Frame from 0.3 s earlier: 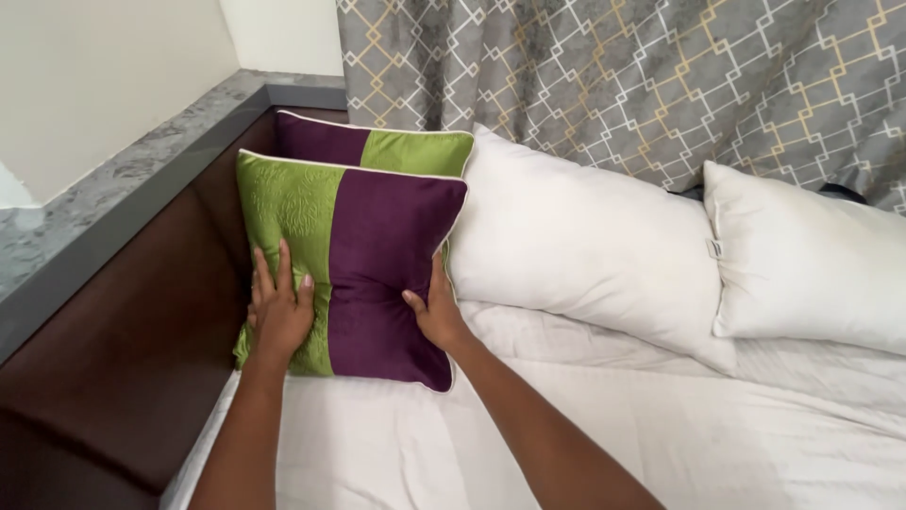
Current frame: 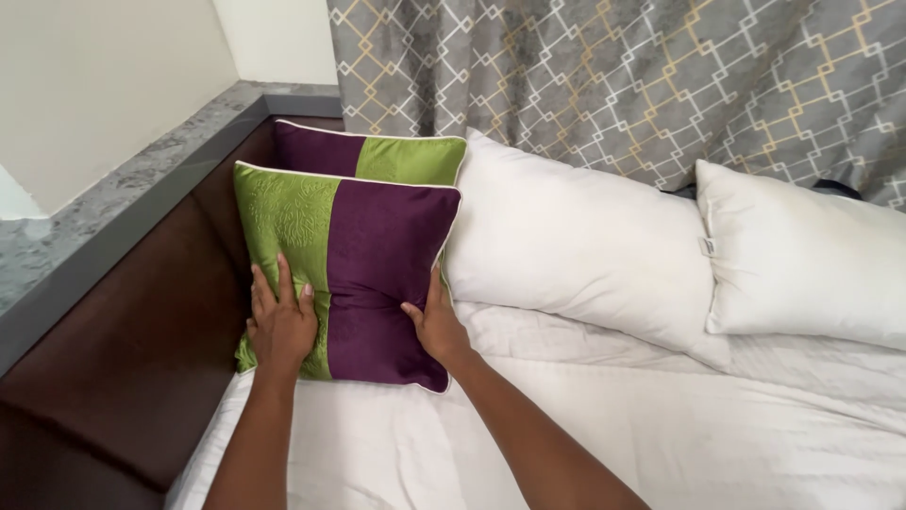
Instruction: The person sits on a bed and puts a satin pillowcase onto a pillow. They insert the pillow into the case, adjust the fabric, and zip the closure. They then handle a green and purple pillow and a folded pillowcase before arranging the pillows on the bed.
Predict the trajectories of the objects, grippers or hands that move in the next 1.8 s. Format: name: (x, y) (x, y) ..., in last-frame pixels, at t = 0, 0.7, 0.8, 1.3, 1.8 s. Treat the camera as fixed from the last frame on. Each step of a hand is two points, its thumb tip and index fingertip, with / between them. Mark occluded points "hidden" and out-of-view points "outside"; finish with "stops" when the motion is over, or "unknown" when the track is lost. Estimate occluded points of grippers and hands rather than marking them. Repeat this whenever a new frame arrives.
left hand: (308, 285)/(279, 254) (463, 424)/(420, 376) (511, 420)/(452, 385) (554, 440)/(500, 398) (582, 437)/(538, 391)
right hand: (402, 300)/(438, 261) (582, 439)/(589, 393) (613, 450)/(623, 402) (644, 456)/(662, 409) (646, 441)/(667, 402)

